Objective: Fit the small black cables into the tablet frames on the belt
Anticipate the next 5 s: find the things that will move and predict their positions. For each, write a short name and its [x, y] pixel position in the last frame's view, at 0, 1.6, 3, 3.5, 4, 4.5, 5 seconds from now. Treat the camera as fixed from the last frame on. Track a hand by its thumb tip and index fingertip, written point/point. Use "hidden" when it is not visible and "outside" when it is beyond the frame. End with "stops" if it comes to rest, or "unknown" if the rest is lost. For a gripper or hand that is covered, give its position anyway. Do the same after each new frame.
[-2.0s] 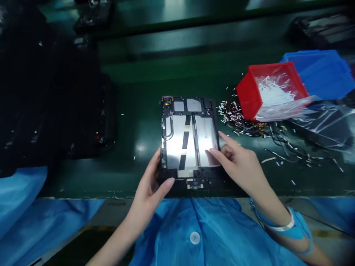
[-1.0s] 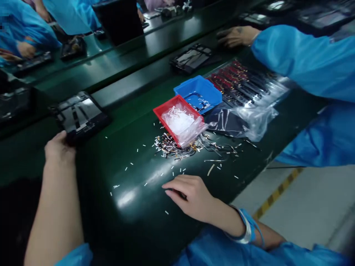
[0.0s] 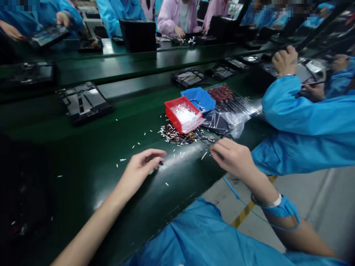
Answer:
black tablet frame with silver panels: hidden hidden hidden hidden [79, 193] [153, 178] [153, 178]
small black cable: [211, 149] [159, 147] [175, 139] [179, 136] [187, 127] [135, 165] [124, 182]
left hand: [164, 156]/[166, 154] [160, 155]/[153, 135] unknown
right hand: [212, 148]/[212, 152] [183, 124]/[175, 116] [176, 136]/[171, 136] [179, 135]/[173, 137] [182, 131]/[182, 129] [138, 174]/[138, 166] [128, 187]/[126, 182]

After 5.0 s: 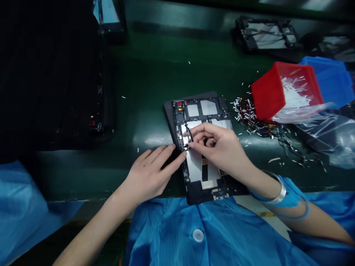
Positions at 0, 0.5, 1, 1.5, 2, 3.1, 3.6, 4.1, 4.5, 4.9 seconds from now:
black tablet frame with silver panels: [204, 148] [204, 148] [204, 148] [204, 148] [204, 148] [204, 148] [176, 133] [161, 86] [147, 43] outside
small black cable: [189, 137] [187, 144] [191, 139] [190, 138] [190, 133] [189, 142] [178, 111] hidden hidden hidden
small black cable: hidden hidden hidden hidden hidden hidden hidden [303, 149] [300, 144] [316, 145]
left hand: [168, 165]/[183, 154] [168, 163]/[182, 152] [167, 163]/[183, 152] [175, 161]/[190, 149] [178, 161]/[192, 149] [179, 142]/[191, 131] [169, 184]/[173, 151] unknown
right hand: [189, 144]/[189, 138] [189, 140]/[189, 143] [187, 132]/[191, 134] [190, 130]/[190, 135] [190, 127]/[190, 129] [219, 123]/[216, 123] [242, 154]/[228, 138] [318, 155]/[310, 154] [311, 150]/[300, 149] [331, 138]/[328, 137]

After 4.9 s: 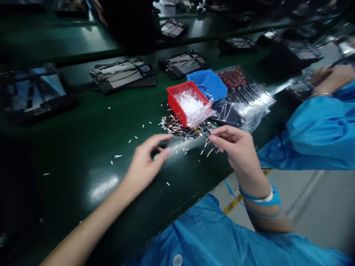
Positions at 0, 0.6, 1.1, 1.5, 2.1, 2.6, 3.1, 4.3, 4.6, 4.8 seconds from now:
black tablet frame with silver panels: [122, 75] [122, 75] [122, 75] [122, 75] [109, 79] [107, 91] hidden [127, 175] stops
small black cable: [206, 143] [171, 149] [163, 150] [161, 137] [172, 120] [167, 124] [172, 122] [105, 187] stops
left hand: [170, 147]/[172, 136] [170, 153]/[175, 147] [166, 149]/[164, 130] [162, 141]/[156, 125] [96, 72]/[88, 63] [96, 73]/[88, 77] unknown
right hand: [209, 135]/[209, 134] [175, 146]/[170, 148] [166, 147]/[162, 149] [178, 120]/[170, 117] [179, 121]/[170, 121] [175, 125]/[165, 126] [179, 126]/[169, 127] [105, 184]/[102, 183] [107, 182]/[104, 185] [108, 182]/[104, 185]

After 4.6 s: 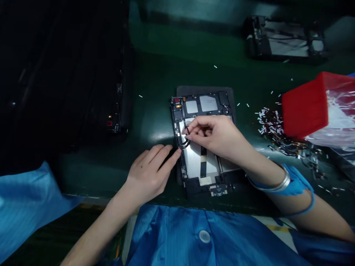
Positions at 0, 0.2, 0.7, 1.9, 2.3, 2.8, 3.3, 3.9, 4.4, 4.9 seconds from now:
small black cable: [187, 140] [186, 140] [186, 141] [188, 133] [188, 133] [190, 129] [187, 131] [187, 126] [187, 140] [185, 134]
left hand: [166, 162]/[179, 151] [166, 161]/[178, 150] [166, 161]/[178, 149] [182, 168]/[187, 148] [183, 170]/[188, 148] [181, 165]/[188, 149] [183, 169]/[188, 150] [185, 166]/[191, 145] [188, 151]/[193, 132] [186, 186]/[179, 157]
right hand: [188, 136]/[186, 137] [188, 136]/[185, 136] [188, 136]/[184, 137] [189, 130]/[190, 133] [189, 130]/[190, 134] [190, 128]/[192, 132] [191, 128]/[190, 132] [189, 122]/[189, 125] [203, 119]/[202, 114] [230, 154]/[234, 148]

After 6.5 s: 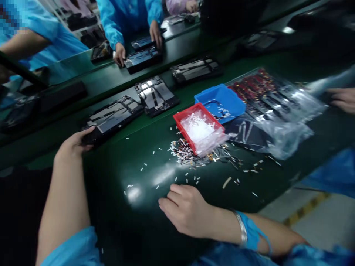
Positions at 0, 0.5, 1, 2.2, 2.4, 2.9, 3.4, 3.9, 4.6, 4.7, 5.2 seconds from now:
black tablet frame with silver panels: hidden [122, 213] [160, 221] stops
small black cable: hidden [241, 166] [246, 168] [162, 202] [156, 197] [153, 199] [152, 203] [152, 195] [122, 235] [122, 234] [125, 234]
right hand: [165, 203]/[168, 210] [245, 165]/[240, 164] [256, 167]/[253, 168] [170, 192]/[165, 194] [198, 142]/[194, 142] [163, 190]/[157, 193] [160, 195]/[157, 198] [190, 153]/[178, 147] [126, 230]/[126, 212] [126, 228]/[126, 214] [131, 219]/[133, 219]

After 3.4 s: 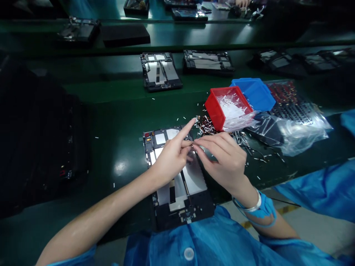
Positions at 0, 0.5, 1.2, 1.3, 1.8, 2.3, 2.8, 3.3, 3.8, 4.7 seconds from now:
black tablet frame with silver panels: [177, 179] [177, 179] [177, 179] [177, 179] [177, 179] [177, 179] [177, 179] [177, 179] [177, 179] [175, 69]
small black cable: [192, 146] [191, 141] [156, 166] [150, 169] [150, 171] [154, 167] [155, 163] [153, 160] [155, 166] [164, 49]
left hand: [192, 149]/[195, 119] [194, 146]/[190, 114] [129, 185]/[138, 167] [132, 192]/[143, 177] [131, 193]/[148, 179] [138, 193]/[149, 178] [155, 197]/[157, 173] [156, 198]/[158, 173] [147, 201]/[144, 176] [168, 88]/[153, 67]
right hand: [197, 144]/[193, 146] [236, 115]/[230, 105] [155, 166]/[154, 154] [150, 168]/[150, 158] [153, 163]/[154, 164] [157, 160]/[158, 161] [158, 158]/[159, 159] [156, 155]/[157, 158] [188, 147]/[193, 149] [205, 155]/[199, 157]

